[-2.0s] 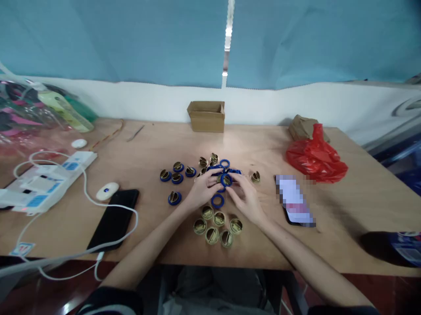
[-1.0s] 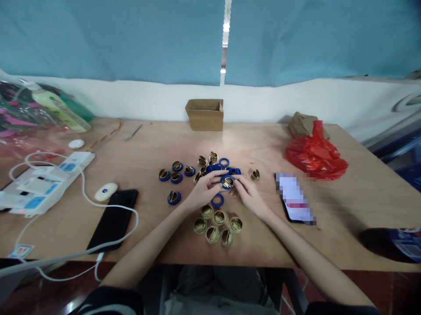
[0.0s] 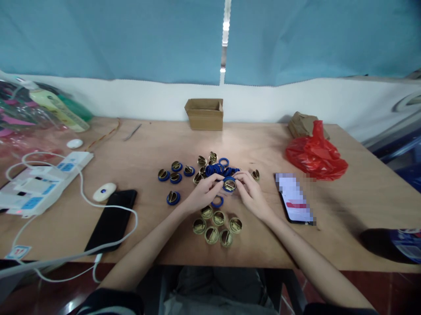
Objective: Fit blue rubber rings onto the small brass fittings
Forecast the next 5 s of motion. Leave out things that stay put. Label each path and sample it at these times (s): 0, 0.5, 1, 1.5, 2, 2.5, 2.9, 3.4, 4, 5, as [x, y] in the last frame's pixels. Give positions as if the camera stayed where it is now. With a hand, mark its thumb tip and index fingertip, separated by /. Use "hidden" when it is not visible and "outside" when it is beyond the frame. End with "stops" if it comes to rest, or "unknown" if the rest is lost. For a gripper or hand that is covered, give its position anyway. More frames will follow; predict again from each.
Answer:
brass fitting: [230, 186] [228, 184] [227, 184] [226, 185] [226, 185] [228, 184] [230, 182] [229, 185] [223, 180] [215, 174]
blue rubber ring: [230, 184] [228, 184] [227, 184] [226, 185] [226, 185] [229, 183] [230, 181] [228, 178] [224, 179] [215, 176]
left hand: [225, 183]/[228, 182] [223, 180]/[228, 180] [224, 180]/[225, 183] [224, 179]/[225, 182] [224, 179]/[225, 183] [226, 180]/[227, 185] [224, 180]/[226, 186] [225, 181]/[228, 180] [228, 186]/[228, 173] [223, 179]/[217, 167]
right hand: [236, 181]/[233, 184] [235, 185]/[235, 190] [233, 187]/[237, 194] [233, 187]/[238, 195] [233, 186]/[236, 194] [235, 181]/[234, 188] [235, 181]/[231, 185] [235, 184]/[229, 179] [232, 187]/[225, 181] [248, 176]/[247, 177]

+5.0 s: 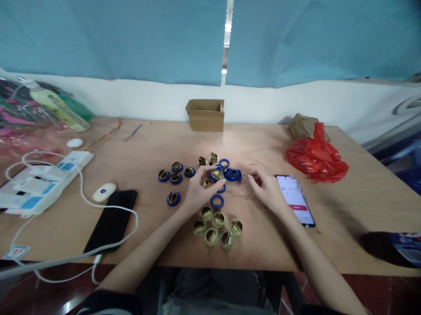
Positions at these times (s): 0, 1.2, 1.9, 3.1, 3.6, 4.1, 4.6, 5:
brass fitting: [216, 175] [224, 182] [228, 187] [226, 191] [225, 192] [226, 194] [230, 190] [230, 188]
blue rubber ring: [216, 177] [222, 184] [226, 187] [228, 192] [228, 193] [228, 194] [228, 191] [228, 188]
left hand: [223, 180]/[217, 169] [229, 189]/[224, 177] [233, 196]/[230, 180] [229, 195]/[232, 186] [225, 195]/[231, 187] [225, 195]/[231, 187] [231, 196]/[233, 180] [233, 197]/[233, 179]
right hand: [248, 177]/[247, 178] [240, 188]/[245, 186] [236, 184]/[245, 193] [232, 187]/[237, 195] [231, 190]/[238, 196] [231, 189]/[238, 196] [233, 184]/[237, 194] [234, 182]/[237, 192]

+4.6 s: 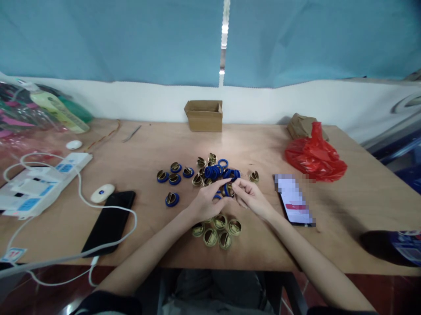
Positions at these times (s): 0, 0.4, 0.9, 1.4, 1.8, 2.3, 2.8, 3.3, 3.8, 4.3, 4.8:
brass fitting: [228, 190] [228, 188] [226, 188] [193, 164] [169, 183] [149, 186] [148, 188] [149, 193] stops
blue rubber ring: [226, 191] [226, 188] [228, 188] [197, 163] [171, 185] [152, 186] [151, 192] stops
brass fitting: [197, 180] [197, 180] [197, 180] [197, 180] [197, 180] [197, 180] [197, 180] [199, 180] [212, 187] [221, 192] [222, 188]
blue rubber ring: [216, 203] [216, 203] [216, 203] [216, 203] [216, 203] [216, 203] [216, 203] [227, 191] [230, 184] [221, 191] [222, 188]
left hand: [230, 196]/[231, 180] [232, 197]/[231, 179] [234, 199]/[228, 178] [202, 168]/[197, 158] [176, 190]/[175, 179] [168, 184]/[161, 179] [157, 188]/[153, 187] [204, 183]/[199, 181] [218, 189]/[214, 183] [224, 198]/[223, 186] [220, 188]/[224, 179]
right hand: [231, 184]/[235, 194] [232, 182]/[236, 192] [230, 186]/[235, 184] [233, 181]/[237, 183] [231, 183]/[235, 184] [227, 189]/[229, 191] [218, 208]/[217, 206] [230, 184]/[230, 189] [231, 182]/[230, 180] [226, 188]/[225, 184] [228, 186]/[227, 184]

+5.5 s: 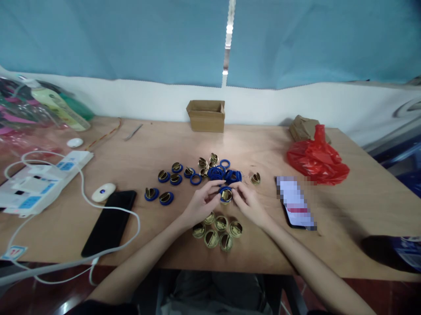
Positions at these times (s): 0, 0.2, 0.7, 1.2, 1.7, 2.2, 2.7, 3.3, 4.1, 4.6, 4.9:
brass fitting: [226, 195] [225, 196] [224, 200] [224, 191] [226, 190] [227, 192] [222, 187] [219, 187] [222, 189] stops
left hand: [223, 195]/[226, 183] [223, 196]/[226, 186] [223, 197]/[226, 188] [222, 192]/[227, 182] [225, 193]/[227, 180] [224, 192]/[226, 190] [226, 198]/[225, 181] [225, 197]/[216, 182] [228, 200]/[219, 185] stops
right hand: [231, 190]/[227, 192] [231, 191]/[228, 195] [228, 191]/[228, 197] [230, 191]/[227, 188] [232, 190]/[229, 186] [232, 187]/[232, 188] [228, 196]/[227, 192] [252, 178]/[253, 183] [246, 192]/[242, 188] [246, 192]/[244, 189] [246, 191]/[246, 193]

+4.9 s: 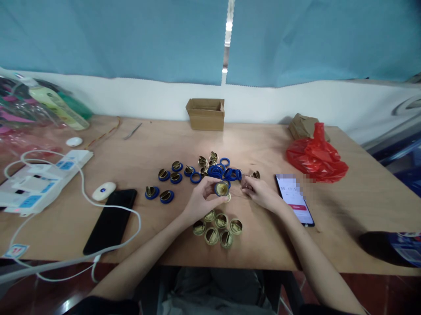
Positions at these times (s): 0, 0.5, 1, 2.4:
right hand: [246, 190]/[245, 191] [238, 188]/[245, 191] [234, 191]/[234, 193] [226, 198]/[231, 201]

